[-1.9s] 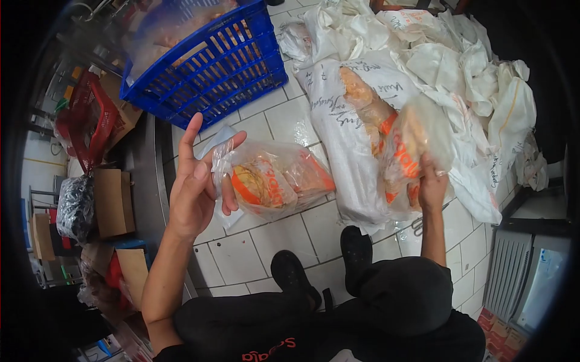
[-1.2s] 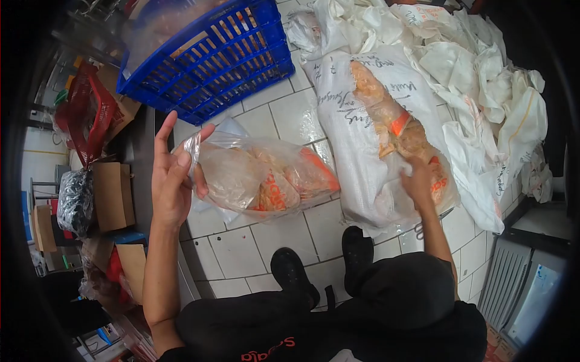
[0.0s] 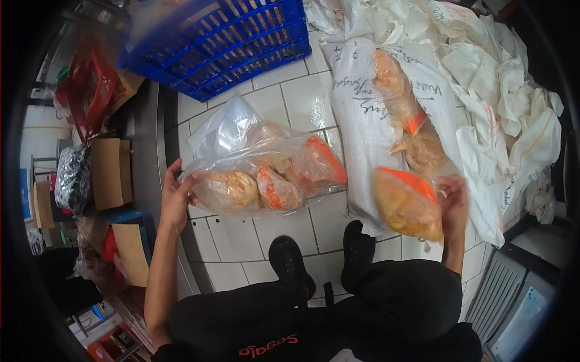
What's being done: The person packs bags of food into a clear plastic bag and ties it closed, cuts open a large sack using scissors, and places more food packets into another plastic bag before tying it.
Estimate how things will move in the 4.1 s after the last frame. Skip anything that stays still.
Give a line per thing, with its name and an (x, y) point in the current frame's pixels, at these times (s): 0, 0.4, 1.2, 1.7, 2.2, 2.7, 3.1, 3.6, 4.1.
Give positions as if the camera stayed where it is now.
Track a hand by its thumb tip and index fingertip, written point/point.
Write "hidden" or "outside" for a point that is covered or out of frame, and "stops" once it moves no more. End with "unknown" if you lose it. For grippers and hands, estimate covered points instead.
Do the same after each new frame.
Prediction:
clear plastic bag of food packets: (265, 174) (256, 182) (245, 187) (254, 181) (254, 181) (214, 249) (270, 256) (280, 250) (307, 218)
pale food packet with orange print: (227, 190) (230, 196) (227, 200) (225, 197) (234, 200) (191, 244) hidden hidden hidden
food packet with orange stripe: (408, 204) (326, 160) (292, 190) (242, 173) (244, 177) (201, 257) (243, 294) (269, 275) hidden
left hand: (197, 173)/(183, 161) (192, 178)/(178, 174) (187, 187)/(175, 164) (187, 187)/(181, 162) (203, 203)/(178, 169) (152, 212)/(120, 167) (224, 211)/(223, 169) (234, 192)/(229, 205) (343, 334)/(315, 320)
right hand: (445, 212)/(451, 173) (334, 210)/(340, 166) (340, 166)/(347, 164) (283, 152)/(275, 151) (310, 182)/(296, 163) (309, 316)/(302, 312) (340, 307)/(345, 295) (327, 316)/(327, 297) (239, 306)/(232, 308)

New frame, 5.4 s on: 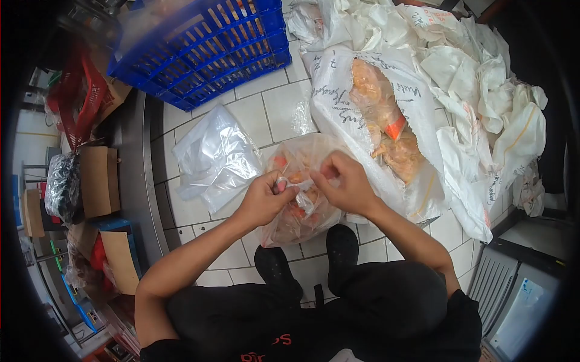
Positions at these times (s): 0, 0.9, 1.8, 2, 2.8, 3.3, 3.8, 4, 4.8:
clear plastic bag of food packets: (304, 190) (313, 188) (317, 209) stops
left hand: (297, 191)/(285, 194) (284, 249)/(270, 237) (295, 215)/(281, 197) (290, 219)/(285, 174) (296, 213)/(288, 186) (297, 208)/(284, 191) (298, 213)/(297, 204) (296, 211)/(299, 206) (283, 211)/(280, 207)
right hand: (314, 173)/(324, 164) (333, 255)/(362, 243) (341, 245)/(347, 240) (324, 252)/(324, 245) (294, 202)/(294, 203) (298, 194)/(301, 195) (302, 194)/(307, 178) (308, 213)/(307, 177) (319, 214)/(321, 208)

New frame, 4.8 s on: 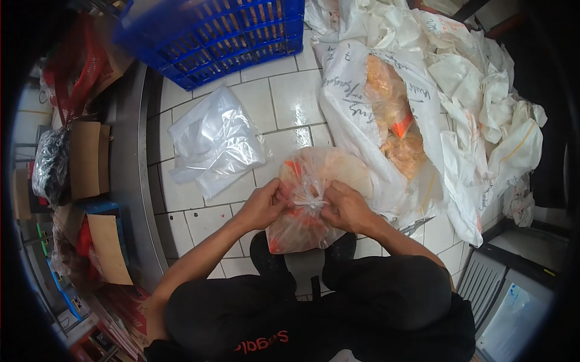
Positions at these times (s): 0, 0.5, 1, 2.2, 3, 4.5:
clear plastic bag of food packets: (314, 199) (317, 197) (322, 201) (509, 212) outside outside
large white sack with handwriting: (381, 129) (381, 129) (381, 129) (381, 129) (359, 126) (383, 138)
empty clear plastic bag: (216, 141) (216, 141) (216, 141) (216, 141) (216, 141) (159, 155)
left hand: (290, 200)/(286, 195) (306, 215)/(300, 210) (317, 219)/(319, 191) (524, 241)/(470, 312) (253, 99)/(244, 83) (150, 110)/(145, 112)
right hand: (328, 205)/(331, 199) (312, 215)/(311, 203) (305, 220)/(299, 211) (335, 214)/(325, 209) (349, 30)/(360, 30) (268, 80)/(275, 66)

